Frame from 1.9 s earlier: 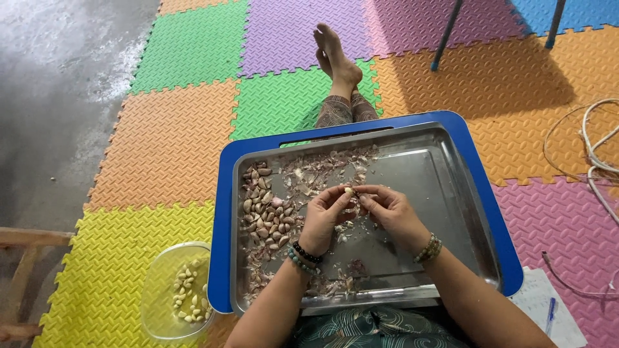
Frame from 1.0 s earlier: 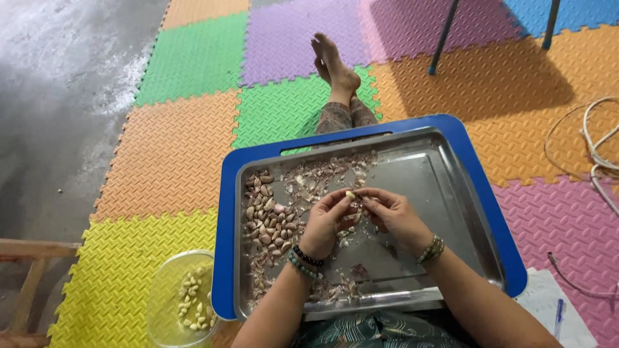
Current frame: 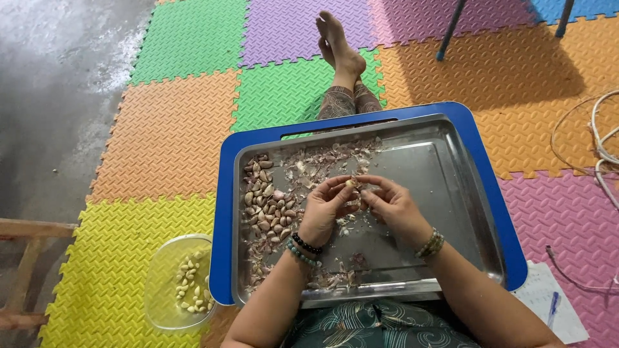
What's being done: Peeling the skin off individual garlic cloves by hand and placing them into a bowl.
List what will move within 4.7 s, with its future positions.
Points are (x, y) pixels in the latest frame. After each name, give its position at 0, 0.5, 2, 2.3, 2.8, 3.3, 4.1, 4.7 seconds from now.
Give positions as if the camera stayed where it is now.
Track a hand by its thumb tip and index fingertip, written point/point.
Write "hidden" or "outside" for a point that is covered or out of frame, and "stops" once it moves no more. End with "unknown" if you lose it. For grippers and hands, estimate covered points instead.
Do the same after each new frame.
garlic clove: hidden hidden hidden hidden (341, 172) (354, 186) stops
left hand: (351, 185)/(350, 178) (348, 185)/(349, 179) (279, 203)/(281, 200) (289, 202)/(288, 204) (340, 176)/(340, 172) (353, 191)/(351, 188) stops
right hand: (364, 192)/(357, 179) (377, 181)/(368, 171) (364, 205)/(360, 198) (364, 206)/(359, 201) (370, 189)/(368, 185) (368, 188)/(360, 180) stops

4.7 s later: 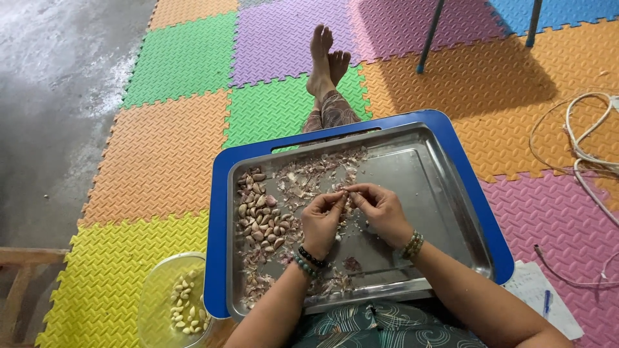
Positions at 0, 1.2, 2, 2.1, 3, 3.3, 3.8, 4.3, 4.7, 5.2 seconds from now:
left hand: (345, 197)/(343, 195) (336, 195)/(338, 191) (342, 199)/(341, 193) (342, 198)/(340, 192) (335, 194)/(331, 188) (342, 198)/(339, 195) (341, 204)/(339, 198) (341, 201)/(339, 197) (341, 202)/(334, 204) (345, 198)/(341, 195)

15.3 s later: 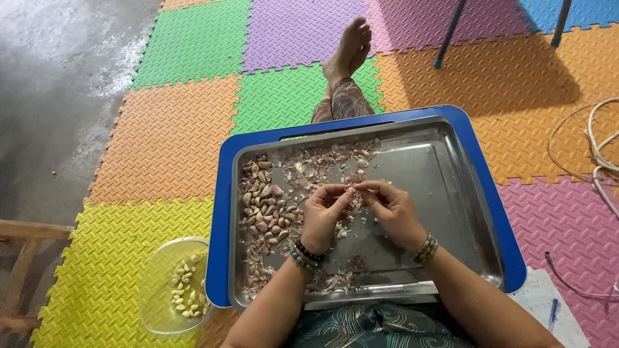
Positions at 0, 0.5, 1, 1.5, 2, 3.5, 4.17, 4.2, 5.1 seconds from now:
garlic clove: (351, 189) (349, 185) (355, 190) (358, 192) (357, 189) (186, 267) hidden hidden hidden
left hand: (352, 192)/(348, 190) (348, 188)/(346, 185) (350, 191)/(350, 189) (358, 195)/(354, 195) (354, 191)/(357, 189) (194, 276)/(182, 266) (290, 211)/(291, 213) (290, 212)/(291, 214) (358, 185)/(353, 179)
right hand: (365, 194)/(358, 186) (361, 191)/(353, 183) (367, 196)/(357, 187) (369, 194)/(359, 187) (368, 188)/(359, 184) (353, 218)/(348, 214) (354, 218)/(347, 215) (354, 218)/(347, 215) (372, 185)/(365, 177)

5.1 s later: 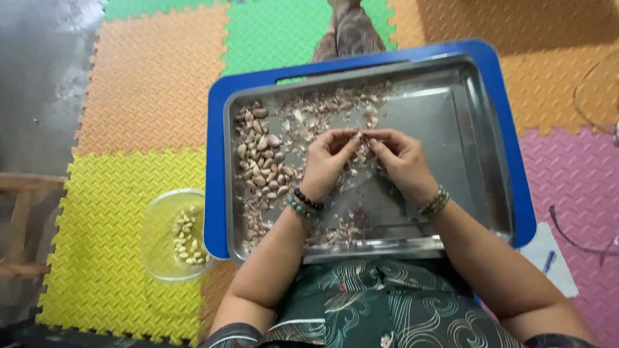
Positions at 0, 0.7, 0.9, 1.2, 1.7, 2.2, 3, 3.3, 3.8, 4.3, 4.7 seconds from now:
garlic clove: (360, 135) (354, 142) (355, 144) (358, 143) (358, 146) (353, 145) (354, 149) (354, 148) (346, 142) (360, 148) (357, 147)
small knife: hidden hidden (377, 152) (381, 153) (388, 144) (378, 151) (379, 157) (379, 157) (381, 152) (375, 154) (371, 158)
left hand: (359, 142)/(354, 136) (355, 147)/(350, 141) (355, 149)/(351, 142) (358, 151)/(355, 145) (355, 148)/(357, 141) (349, 145)/(356, 139) (351, 151)/(353, 145) (353, 151)/(356, 146) (345, 140)/(347, 145) (361, 154)/(357, 141) (360, 151)/(357, 141)
right hand: (373, 142)/(367, 133) (367, 150)/(359, 138) (368, 151)/(359, 140) (369, 149)/(362, 139) (379, 140)/(369, 132) (368, 152)/(358, 140) (367, 160)/(360, 149) (368, 157)/(361, 148) (370, 147)/(363, 143) stops

